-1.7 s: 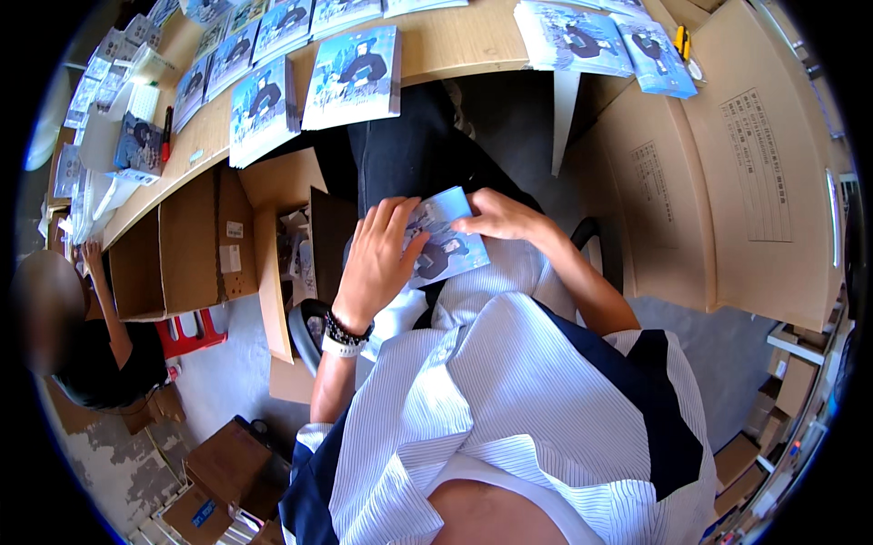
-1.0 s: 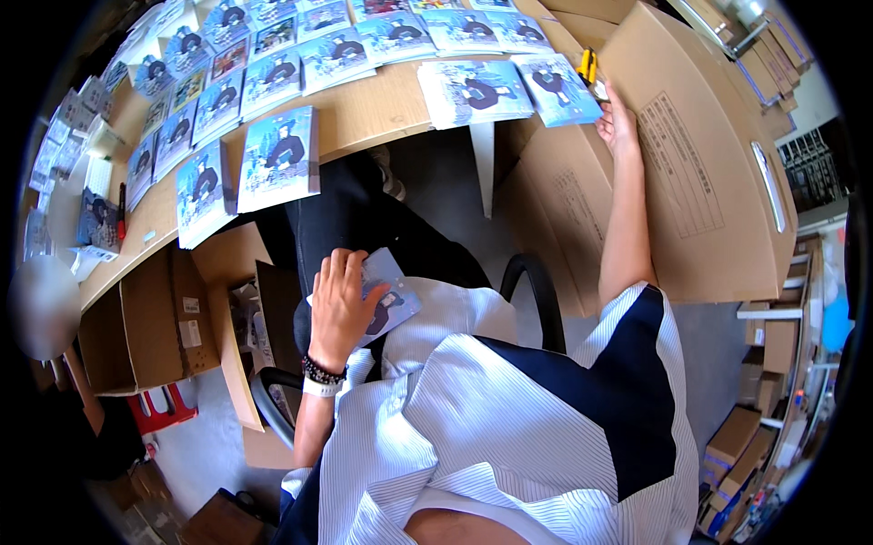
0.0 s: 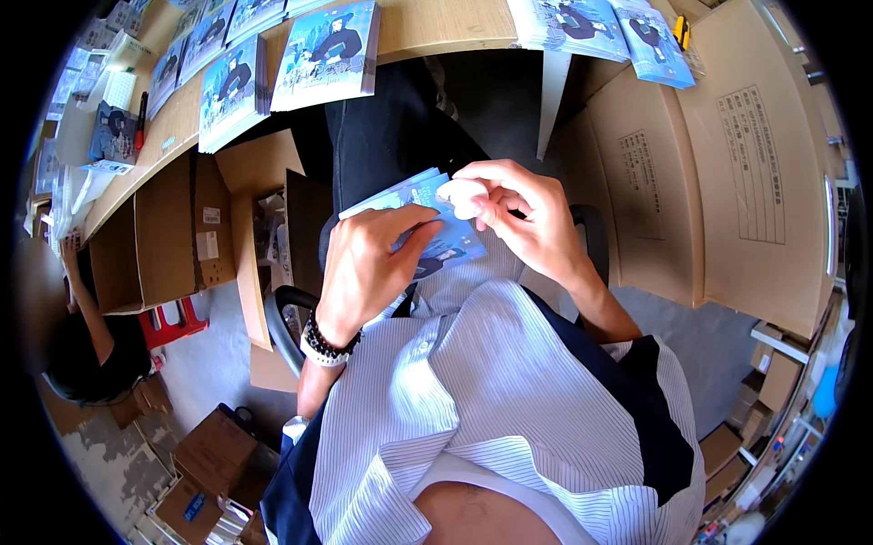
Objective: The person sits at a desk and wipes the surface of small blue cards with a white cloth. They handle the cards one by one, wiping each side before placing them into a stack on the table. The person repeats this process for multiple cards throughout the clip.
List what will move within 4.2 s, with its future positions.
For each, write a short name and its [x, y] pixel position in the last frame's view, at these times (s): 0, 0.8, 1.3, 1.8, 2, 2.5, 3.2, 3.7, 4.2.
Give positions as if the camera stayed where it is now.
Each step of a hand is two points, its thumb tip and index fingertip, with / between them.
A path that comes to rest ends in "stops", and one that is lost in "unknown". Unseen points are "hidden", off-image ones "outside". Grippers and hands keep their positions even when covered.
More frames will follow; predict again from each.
small white cloth: [464, 198] [502, 204] [482, 195] [500, 166] [493, 163] [490, 218] [484, 192] [489, 148] [477, 188]
blue illustrated card: [426, 238] [396, 248] [435, 290] [435, 290] [435, 290] [435, 290] hidden hidden hidden
blue illustrated card: hidden [414, 215] [414, 223] [421, 212] [428, 213] [355, 168] [437, 266] stops
blue illustrated card: hidden hidden hidden hidden hidden [410, 219] [407, 201] [424, 188] [394, 177]
left hand: [430, 229]/[429, 218] [422, 238]/[419, 225] [430, 216]/[420, 174] [436, 189]/[439, 176] [442, 193]/[448, 180] [333, 149]/[335, 135] [414, 187]/[405, 161] [437, 182]/[438, 165] [392, 149]/[385, 134]
right hand: [468, 204]/[460, 177] [503, 213]/[500, 190] [484, 201]/[482, 183] [500, 175]/[501, 152] [493, 173]/[494, 145] [495, 220]/[491, 199] [488, 198]/[485, 180] [489, 160]/[491, 133] [479, 196]/[476, 173]

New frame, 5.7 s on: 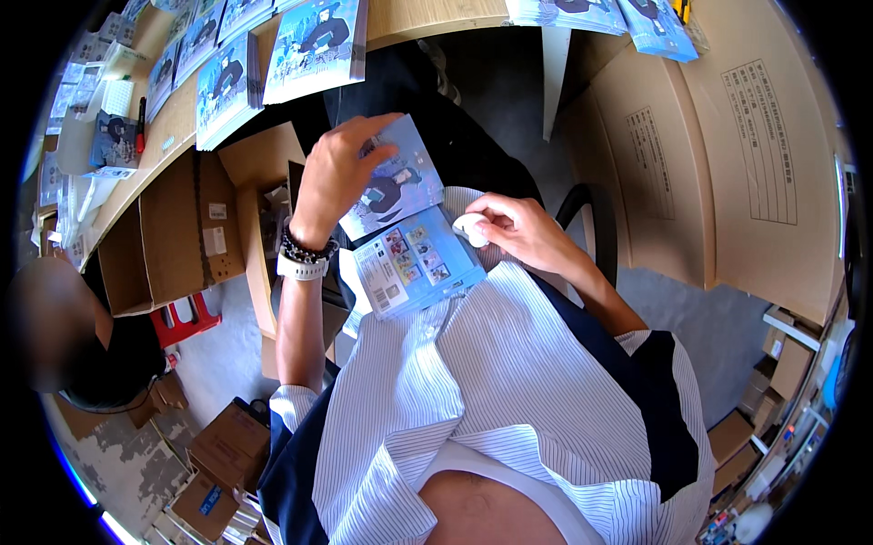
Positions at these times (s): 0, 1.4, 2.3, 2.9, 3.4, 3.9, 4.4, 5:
small white cloth: [472, 229] [496, 162] [478, 166] [450, 122] [462, 154] [493, 164] [476, 165] [444, 121]
blue illustrated card: [386, 178] [389, 254] [415, 259] [415, 259] [415, 259] hidden hidden hidden
blue illustrated card: hidden [380, 181] [380, 173] [409, 180] [392, 167] [420, 257] stops
blue illustrated card: hidden hidden hidden hidden hidden [385, 183] [367, 159] [403, 173]
left hand: [390, 149]/[394, 118] [386, 234]/[389, 211] [387, 157]/[375, 116] [416, 162]/[410, 149] [354, 139]/[348, 140] [430, 269]/[423, 250] [379, 155]/[357, 114] [401, 163]/[380, 168]
right hand: [475, 225]/[469, 218] [500, 166]/[495, 148] [484, 168]/[478, 150] [457, 131]/[448, 100] [474, 168]/[460, 143] [500, 168]/[494, 146] [483, 170]/[475, 148] [458, 129]/[441, 96]

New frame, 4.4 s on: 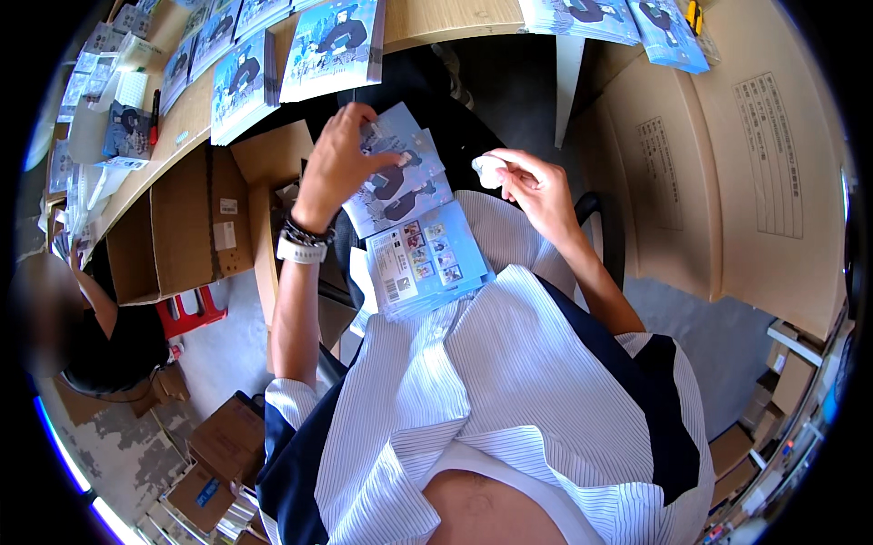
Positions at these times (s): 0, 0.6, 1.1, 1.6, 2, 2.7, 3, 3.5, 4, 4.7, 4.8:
small white cloth: [488, 170] [459, 126] [509, 163] [483, 171] [473, 141] [433, 124] [453, 192] [485, 166] [470, 171] [439, 144] [444, 153]
blue illustrated card: [381, 161] [417, 175] [375, 233] [423, 254] [423, 254] [423, 254] [423, 254] hidden hidden hidden hidden
blue illustrated card: hidden hidden [392, 177] [398, 180] [399, 185] [391, 180] [285, 143] [408, 248] [418, 253] stops
blue illustrated card: hidden hidden hidden hidden hidden hidden [381, 182] [381, 182] [383, 181] [405, 181] [405, 192]
left hand: [392, 157]/[372, 116] [415, 166]/[394, 170] [387, 225]/[384, 212] [412, 174]/[394, 125] [401, 174]/[393, 159] [386, 157]/[382, 140] [245, 130]/[237, 112] [411, 271]/[418, 244] [404, 169]/[381, 133] [397, 174]/[392, 162] [398, 175]/[393, 166]
right hand: [495, 175]/[487, 153] [472, 135]/[456, 101] [513, 171]/[507, 147] [491, 175]/[482, 152] [481, 148]/[472, 122] [441, 133]/[428, 103] [464, 186]/[451, 168] [493, 170]/[486, 149] [481, 174]/[472, 154] [453, 152]/[441, 126] [457, 159]/[448, 132]

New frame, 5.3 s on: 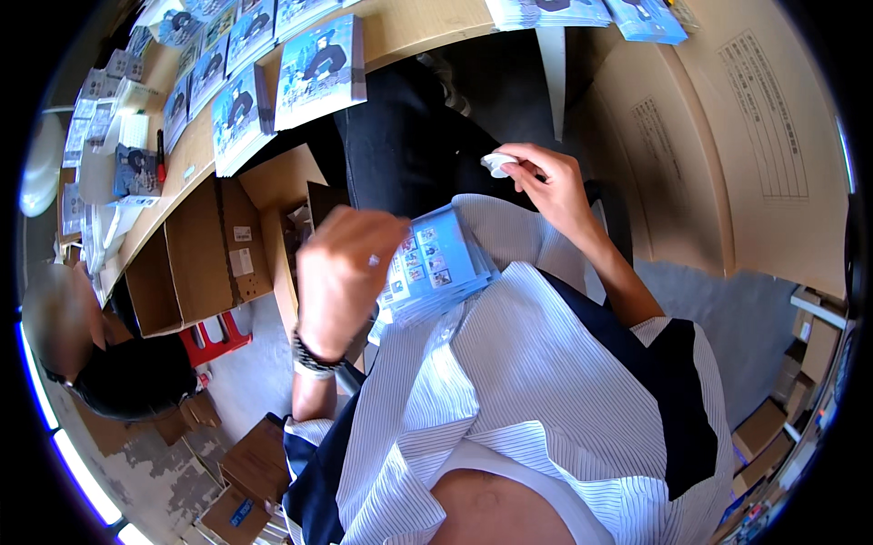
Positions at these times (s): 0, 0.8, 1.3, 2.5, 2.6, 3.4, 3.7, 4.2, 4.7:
small white cloth: [498, 163] [499, 177] [487, 106] [556, 30] [556, 30] [570, 93] [584, 205] [453, 195] [462, 219]
stack of blue illustrated cards: hidden [415, 197] [450, 63] [427, 31] stops
stack of blue illustrated cards: [548, 12] [548, 12] [548, 12] outside outside [560, 31] [544, 115] [403, 212] [401, 218]
left hand: [400, 242]/[396, 232] [405, 231]/[394, 201] [431, 77]/[415, 77] [507, 178]/[516, 169] [507, 178]/[517, 169] [527, 76]/[533, 68] [526, 141]/[510, 117] [394, 240]/[351, 212] [436, 219]/[418, 188]
right hand: [505, 169]/[498, 153] [501, 181]/[494, 171] [486, 95]/[475, 93] [564, 19]/[552, 18] [564, 18]/[552, 18] [579, 83]/[570, 79] [589, 194]/[584, 190] [452, 186]/[447, 186] [464, 212]/[462, 209]

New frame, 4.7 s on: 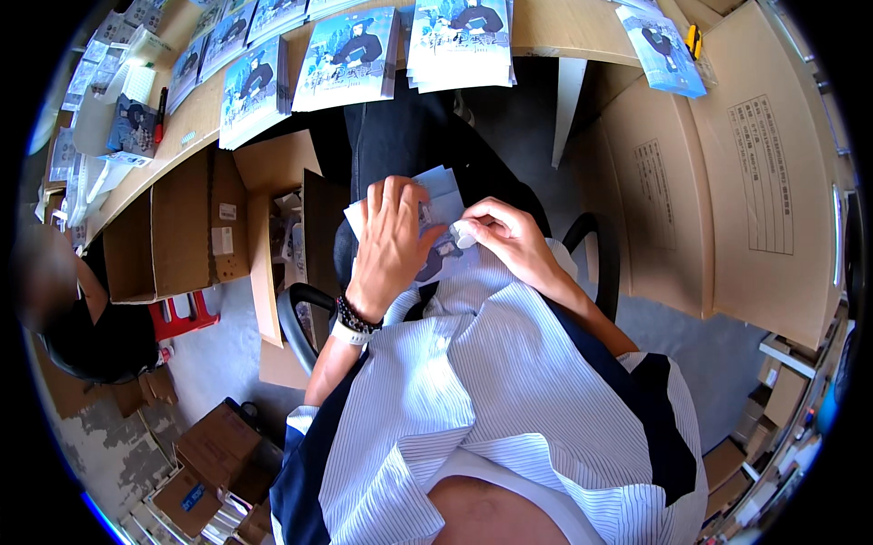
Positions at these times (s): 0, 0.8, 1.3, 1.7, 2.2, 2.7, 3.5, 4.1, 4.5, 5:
small white cloth: [464, 233] [488, 196] [489, 240] [501, 213] [482, 197] [468, 200] [457, 217] [454, 208] [478, 210] [476, 212]
blue illustrated card: [406, 226] [439, 241] [360, 198] [420, 233] [422, 230] [426, 242] [432, 248] [432, 243] [440, 252] [433, 298]
left hand: [437, 230]/[424, 196] [457, 230]/[447, 228] [328, 159]/[330, 180] [423, 210]/[423, 200] [435, 212]/[433, 190] [447, 230]/[442, 219] [444, 229]/[436, 220] [439, 228]/[430, 217] [437, 246]/[429, 234] [435, 241]/[425, 230]
right hand: [467, 227]/[465, 224] [491, 196]/[488, 179] [491, 237]/[486, 224] [501, 211]/[499, 196] [484, 196]/[480, 182] [471, 201]/[466, 183] [462, 220]/[459, 200] [460, 208]/[455, 193] [481, 212]/[475, 200] [477, 218]/[471, 197]

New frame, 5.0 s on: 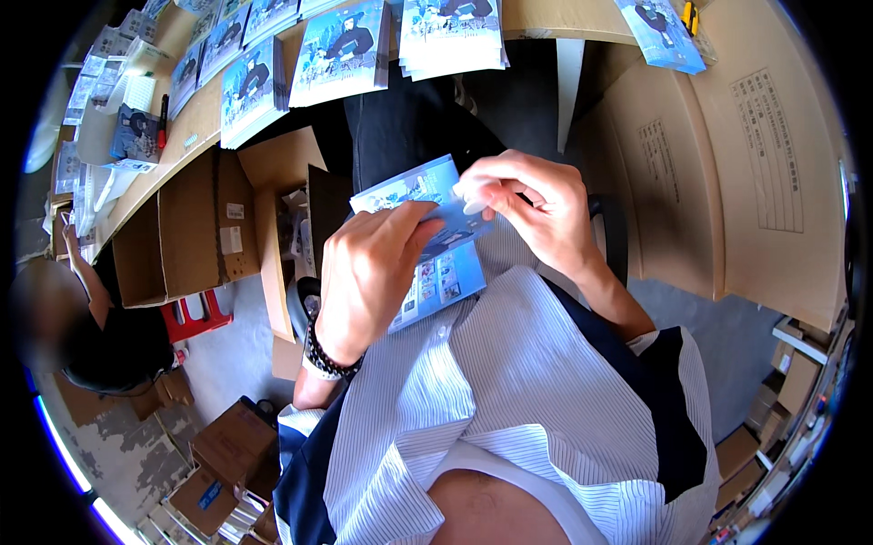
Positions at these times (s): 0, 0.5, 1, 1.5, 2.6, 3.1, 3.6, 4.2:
small white cloth: [472, 195] [459, 199] [479, 173] [441, 203] [457, 187] [464, 187] [481, 230] [438, 217]
blue illustrated card: [432, 228] [431, 231] [409, 236] [396, 223] [424, 227] [427, 227] [252, 209] [385, 196]
left hand: [433, 226]/[423, 216] [419, 219]/[414, 215] [394, 203]/[391, 195] [392, 183]/[416, 182] [416, 197]/[418, 186] [419, 198]/[418, 188] [234, 171]/[245, 167] [326, 184]/[340, 174]
right hand: [474, 202]/[467, 180] [467, 201]/[459, 173] [491, 178]/[485, 165] [444, 211]/[449, 193] [461, 190]/[453, 163] [460, 184]/[454, 162] [481, 226]/[473, 208] [446, 222]/[436, 206]

